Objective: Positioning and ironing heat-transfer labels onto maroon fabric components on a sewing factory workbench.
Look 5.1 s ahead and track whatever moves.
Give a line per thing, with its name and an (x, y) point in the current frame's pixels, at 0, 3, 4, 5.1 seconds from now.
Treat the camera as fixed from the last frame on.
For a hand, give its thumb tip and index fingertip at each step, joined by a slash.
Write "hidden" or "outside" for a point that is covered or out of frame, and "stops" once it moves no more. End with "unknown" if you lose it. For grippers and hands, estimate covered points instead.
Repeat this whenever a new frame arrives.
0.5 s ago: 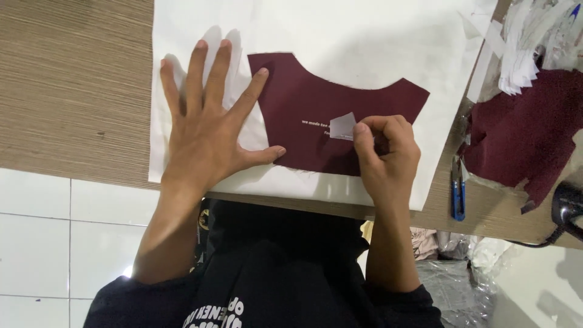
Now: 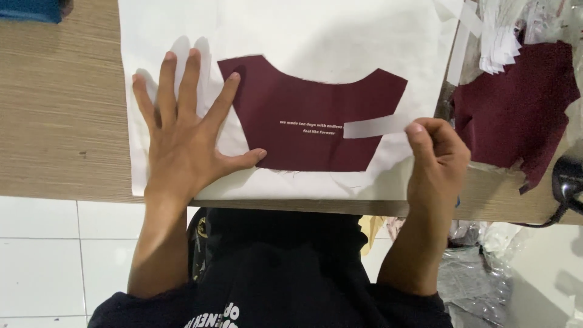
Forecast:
black and silver clothes iron: (569, 182) (460, 122) (307, 129) (322, 148)
left hand: (267, 157)/(239, 71) (202, 140)/(166, 78) (206, 142)/(171, 79) (197, 165)/(163, 92)
right hand: (414, 127)/(408, 130) (451, 108)/(486, 142) (299, 127)/(348, 130) (302, 136)/(349, 137)

